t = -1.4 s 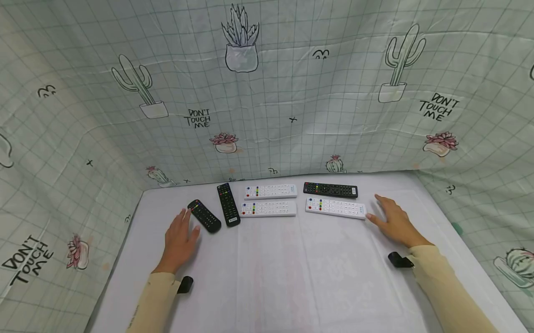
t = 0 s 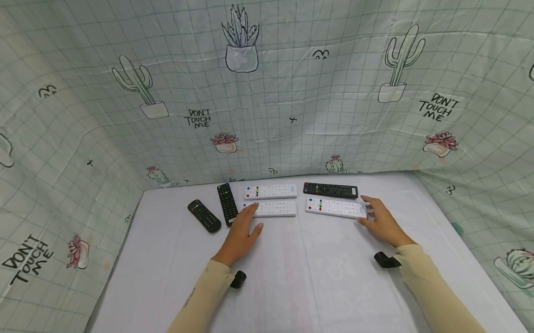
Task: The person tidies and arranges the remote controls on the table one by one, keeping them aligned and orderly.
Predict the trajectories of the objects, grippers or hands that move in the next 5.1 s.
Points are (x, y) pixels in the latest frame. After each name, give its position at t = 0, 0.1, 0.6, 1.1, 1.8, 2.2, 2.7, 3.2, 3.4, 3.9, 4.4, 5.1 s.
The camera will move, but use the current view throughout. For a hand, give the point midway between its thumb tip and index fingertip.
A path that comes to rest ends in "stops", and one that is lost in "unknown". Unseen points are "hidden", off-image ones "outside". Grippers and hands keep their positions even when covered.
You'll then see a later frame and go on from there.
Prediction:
white remote control: (336, 208) (336, 208) (336, 208) (336, 208) (336, 208) (336, 210) (338, 211) (337, 215) (333, 219) (321, 226) (303, 240) (277, 258)
left hand: (263, 212) (268, 212) (291, 212) (305, 212) (313, 208) (314, 205) (316, 206) (309, 211) (306, 215) (293, 224) (275, 239) (251, 251)
right hand: (359, 207) (359, 207) (360, 209) (360, 211) (360, 212) (361, 212) (363, 215) (364, 216) (359, 219) (348, 227) (331, 239) (304, 260)

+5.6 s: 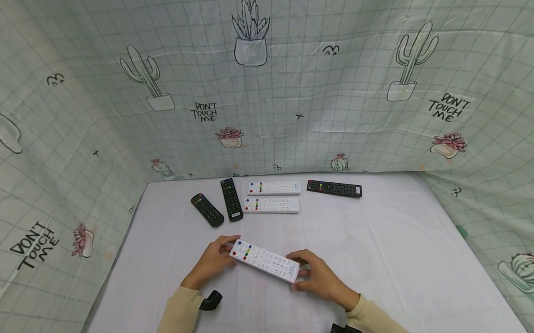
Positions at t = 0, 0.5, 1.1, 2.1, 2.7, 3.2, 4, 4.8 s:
white remote control: (264, 261) (252, 267) (244, 268) (236, 271) (232, 272) (231, 271) (230, 260) (230, 260)
left hand: (241, 248) (234, 245) (232, 241) (233, 238) (232, 239) (231, 239) (231, 233) (270, 208)
right hand: (291, 270) (274, 280) (259, 285) (246, 286) (242, 287) (241, 288) (260, 279) (313, 238)

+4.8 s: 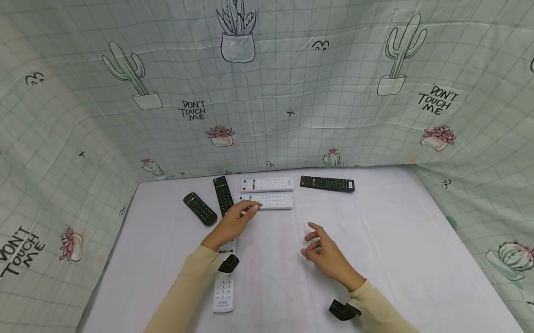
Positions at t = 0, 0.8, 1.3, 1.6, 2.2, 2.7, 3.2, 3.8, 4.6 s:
long black remote control: (327, 184) (327, 184) (327, 184) (327, 184) (327, 184) (327, 184) (329, 186) (333, 192) (320, 206)
left hand: (262, 206) (301, 195) (304, 188) (306, 185) (309, 184) (309, 183) (313, 185) (312, 189) (298, 203)
right hand: (306, 235) (344, 207) (356, 193) (359, 190) (352, 187) (349, 185) (352, 186) (358, 194) (347, 206)

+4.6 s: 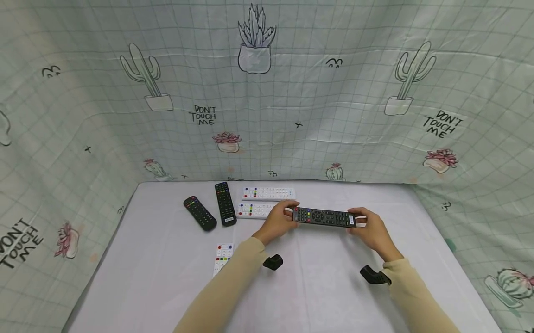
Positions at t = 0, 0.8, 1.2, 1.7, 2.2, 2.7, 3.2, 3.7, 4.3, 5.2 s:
long black remote control: (324, 217) (299, 239) (289, 248) (276, 260) (266, 273) (261, 276) (256, 277) (252, 278) stops
left hand: (300, 213) (275, 234) (266, 242) (253, 246) stops
right hand: (348, 220) (325, 242) (317, 252) (303, 272) (288, 292) (279, 299) (269, 297) (262, 296) stops

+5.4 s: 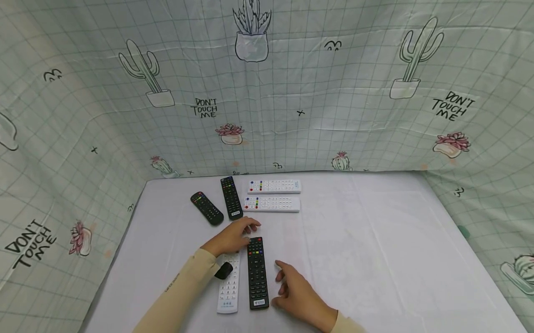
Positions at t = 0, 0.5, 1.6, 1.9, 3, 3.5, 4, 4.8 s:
white remote control: (271, 203) (271, 203) (271, 203) (273, 204) (278, 206) (286, 212) (291, 222) (291, 240)
left hand: (257, 231) (252, 211) (254, 199) (255, 199) (259, 199) (261, 207) (264, 215) (269, 218)
right hand: (276, 280) (296, 247) (302, 211) (299, 208) (304, 208) (315, 216) (319, 229) (312, 260)

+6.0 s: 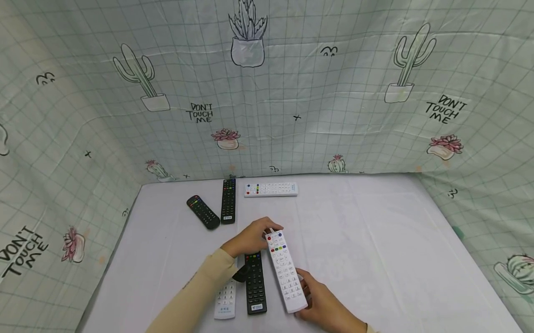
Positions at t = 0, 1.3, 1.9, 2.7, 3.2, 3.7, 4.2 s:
left hand: (281, 236) (283, 241) (283, 243) (273, 231) (254, 206) (249, 196) (250, 192)
right hand: (297, 289) (296, 295) (295, 297) (302, 277) (308, 241) (306, 213) (302, 198)

